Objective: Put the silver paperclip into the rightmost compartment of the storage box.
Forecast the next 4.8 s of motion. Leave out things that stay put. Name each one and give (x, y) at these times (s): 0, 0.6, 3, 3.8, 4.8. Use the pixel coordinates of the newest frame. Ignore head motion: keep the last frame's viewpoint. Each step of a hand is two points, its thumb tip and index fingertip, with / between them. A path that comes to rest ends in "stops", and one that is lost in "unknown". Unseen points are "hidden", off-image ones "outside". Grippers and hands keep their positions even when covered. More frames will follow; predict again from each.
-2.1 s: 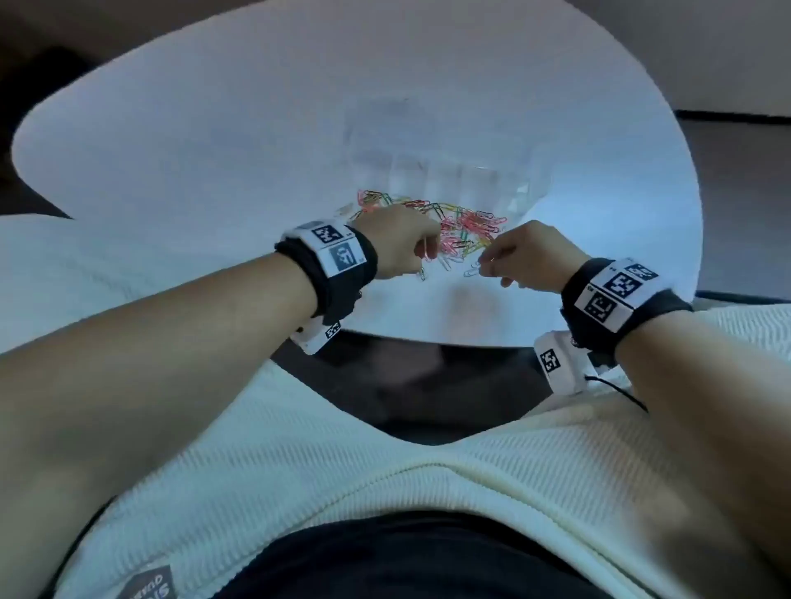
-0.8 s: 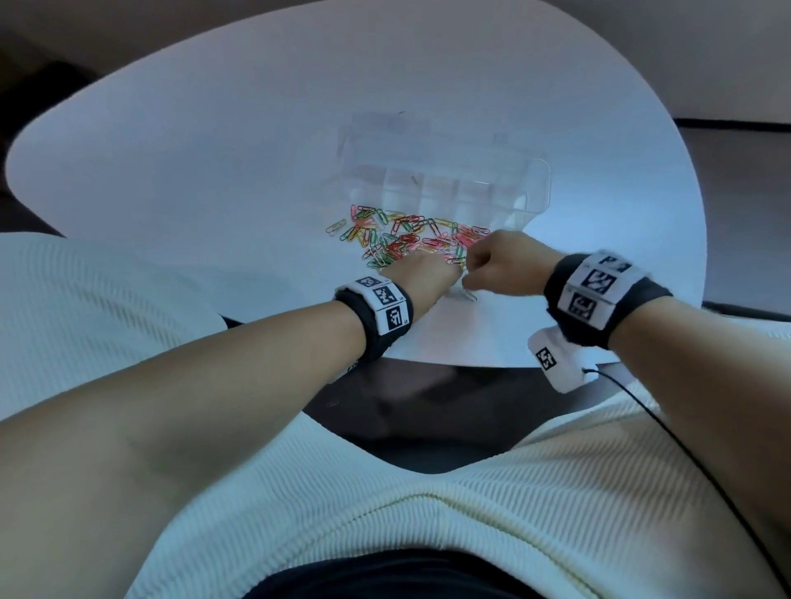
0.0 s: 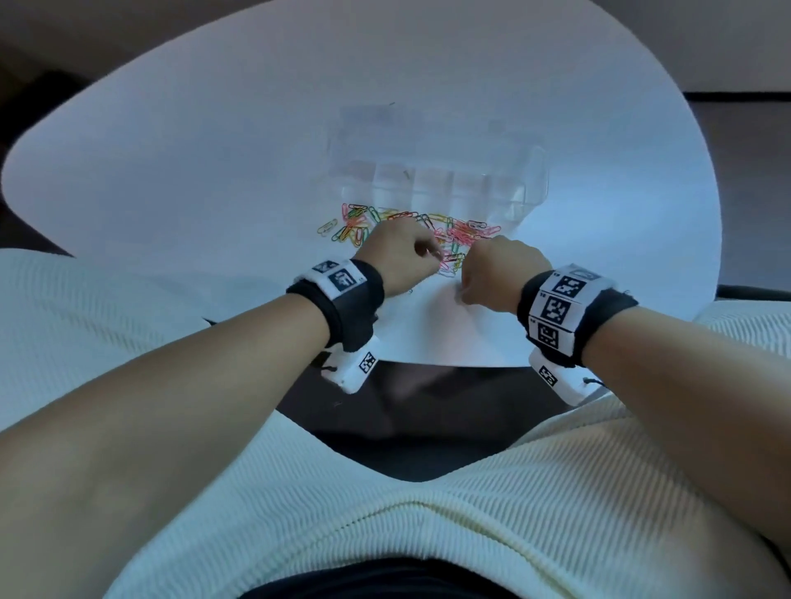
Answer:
silver paperclips: hidden hidden (542, 179) (518, 188) (518, 188)
left hand: (430, 253)/(441, 257) (451, 270)/(448, 261) (464, 152)/(472, 156) (513, 144)/(529, 136) (484, 291)/(498, 283)
right hand: (460, 290)/(473, 287) (528, 202)/(546, 196) (527, 166)/(520, 158) (560, 115)/(546, 123) (518, 250)/(506, 242)

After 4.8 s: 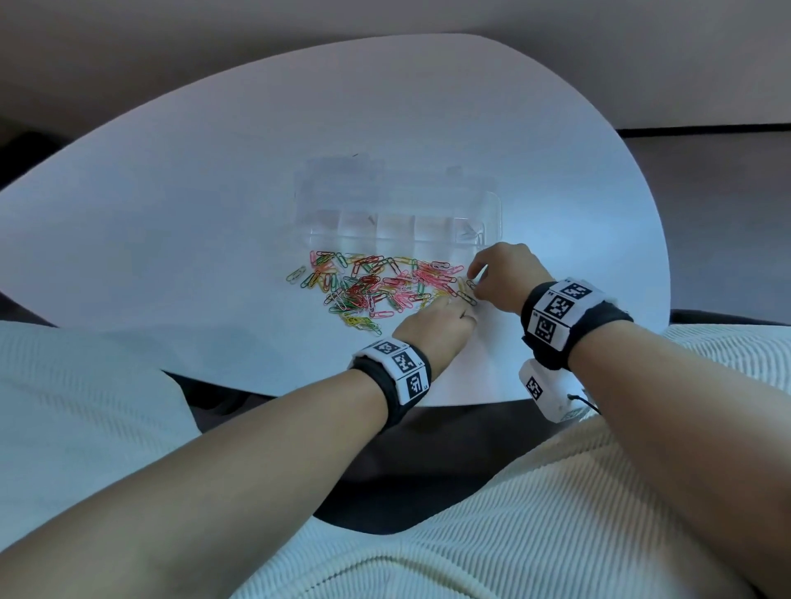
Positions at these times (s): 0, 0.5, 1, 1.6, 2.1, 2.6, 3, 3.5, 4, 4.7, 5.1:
left hand: (449, 329)/(463, 320) (424, 338)/(435, 336) (409, 353)/(418, 349) (373, 301)/(372, 309) (396, 301)/(391, 286) (391, 301)/(397, 301) (395, 309)/(397, 304) (393, 306)/(394, 310) (388, 303)/(396, 302) (395, 299)/(408, 286) (394, 302)/(399, 298)
right hand: (479, 287)/(468, 280) (497, 284)/(480, 286) (470, 298)/(477, 294) (460, 302)/(484, 306) (465, 258)/(479, 266) (460, 266)/(480, 262) (460, 265)/(478, 263) (458, 264)/(479, 266) (455, 267)/(455, 288) (478, 249)/(452, 258) (472, 251)/(449, 257)

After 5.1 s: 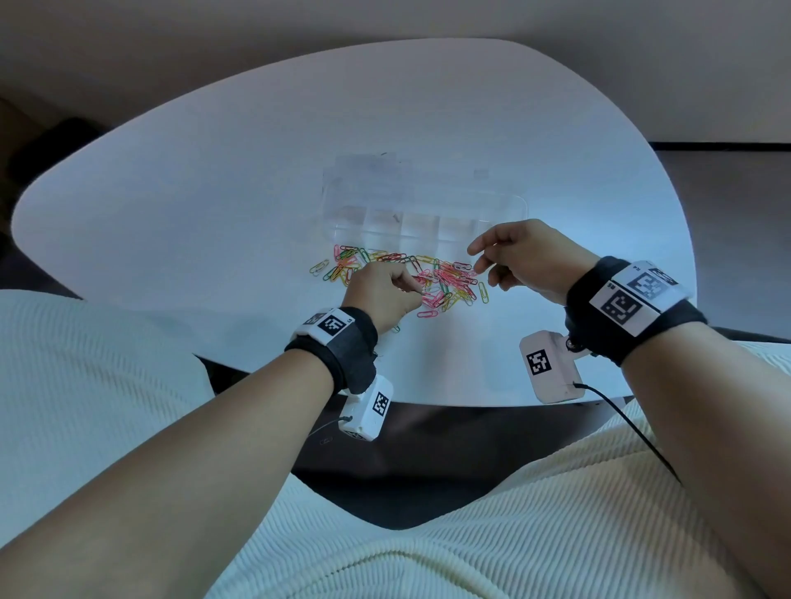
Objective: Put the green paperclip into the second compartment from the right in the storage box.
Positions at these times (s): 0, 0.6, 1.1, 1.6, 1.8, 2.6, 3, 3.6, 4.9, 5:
green paperclip: (430, 271) (441, 254) (451, 239) stops
green paperclips: hidden (498, 226) (481, 227) (463, 227) stops
yellow paperclips: hidden hidden hidden hidden hidden hidden (470, 290) (463, 292) (442, 212) (452, 212)
left hand: (415, 299)/(421, 295) (436, 223)/(430, 232) (438, 210)/(455, 205) (456, 218)/(472, 202) (434, 286)/(444, 283) (442, 287)/(443, 289) (424, 276)/(430, 267) (460, 340)/(468, 325) (381, 190)/(390, 186) (389, 189)/(394, 193)
right hand: (497, 252)/(474, 258) (508, 183)/(485, 198) (502, 178)/(484, 176) (488, 271)/(478, 271) (479, 293)/(482, 280) (490, 295)/(485, 299) (480, 303)/(467, 294) (463, 295)/(466, 294) (434, 198)/(427, 201) (435, 193)/(427, 192)

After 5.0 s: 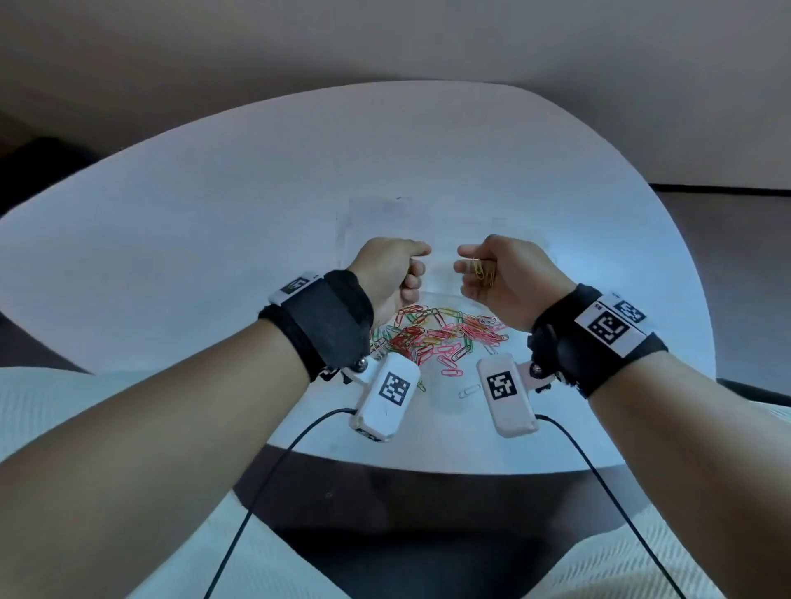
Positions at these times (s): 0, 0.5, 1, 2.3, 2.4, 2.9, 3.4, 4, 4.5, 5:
yellow paperclips: (484, 272) hidden hidden (445, 282) stops
left hand: (422, 249)/(428, 254) (444, 245)/(450, 254) (440, 292)/(454, 287) (428, 365)/(428, 370) (430, 364)/(434, 367) (418, 340)/(417, 356) (419, 357)/(418, 371) (426, 363)/(422, 360) (425, 271)/(417, 297) (362, 250)/(388, 240)
right hand: (471, 255)/(462, 254) (497, 219)/(486, 248) (503, 298)/(492, 303) (457, 381)/(466, 383) (455, 382)/(467, 383) (486, 321)/(487, 335) (457, 356)/(455, 352) (452, 361)/(456, 358) (477, 349)/(492, 348) (447, 283)/(470, 284)

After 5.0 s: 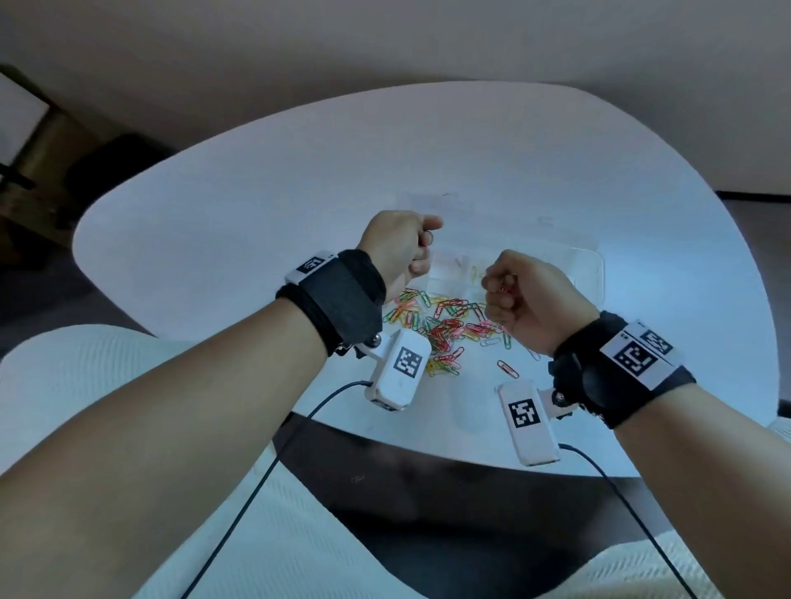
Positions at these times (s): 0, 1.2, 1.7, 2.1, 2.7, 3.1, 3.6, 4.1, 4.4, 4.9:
red paperclips: (508, 369) (508, 369) (508, 369) hidden hidden hidden hidden (468, 359) (470, 360) hidden
left hand: (410, 239)/(436, 230) (447, 230)/(454, 240) (437, 339)/(441, 339) (451, 347)/(456, 343) (433, 348)/(443, 346) (444, 344)/(443, 350) (438, 340)/(442, 341) (443, 344)/(445, 345) (463, 351)/(472, 339) (435, 334)/(442, 323)
right hand: (491, 275)/(514, 276) (509, 247)/(500, 244) (497, 343)/(494, 344) (499, 357)/(492, 350) (505, 361)/(498, 352) (493, 346)/(481, 358) (485, 356)/(469, 347) (484, 359)/(476, 358) (473, 362)/(477, 354) (524, 329)/(542, 333)

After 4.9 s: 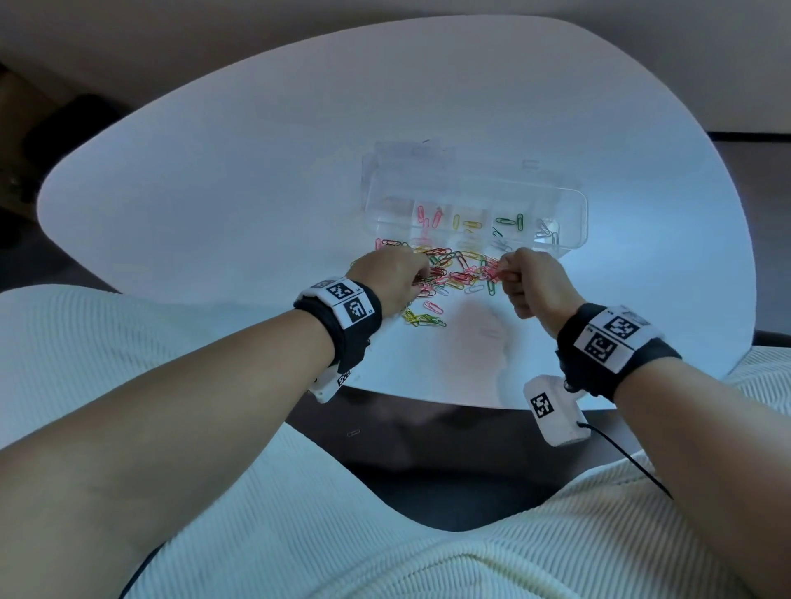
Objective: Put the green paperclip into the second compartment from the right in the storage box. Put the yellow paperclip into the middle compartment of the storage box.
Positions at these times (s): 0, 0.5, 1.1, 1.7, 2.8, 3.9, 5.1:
left hand: (418, 284)/(426, 273) (428, 294)/(431, 290) (425, 286)/(432, 286) (425, 287)/(440, 283) (386, 196)/(387, 190) (396, 286)/(390, 280) (383, 325)/(400, 324)
right hand: (506, 271)/(524, 273) (491, 252)/(524, 262) (465, 295)/(455, 305) (466, 291)/(472, 302) (440, 217)/(440, 209) (487, 340)/(487, 324) (469, 307)/(441, 294)

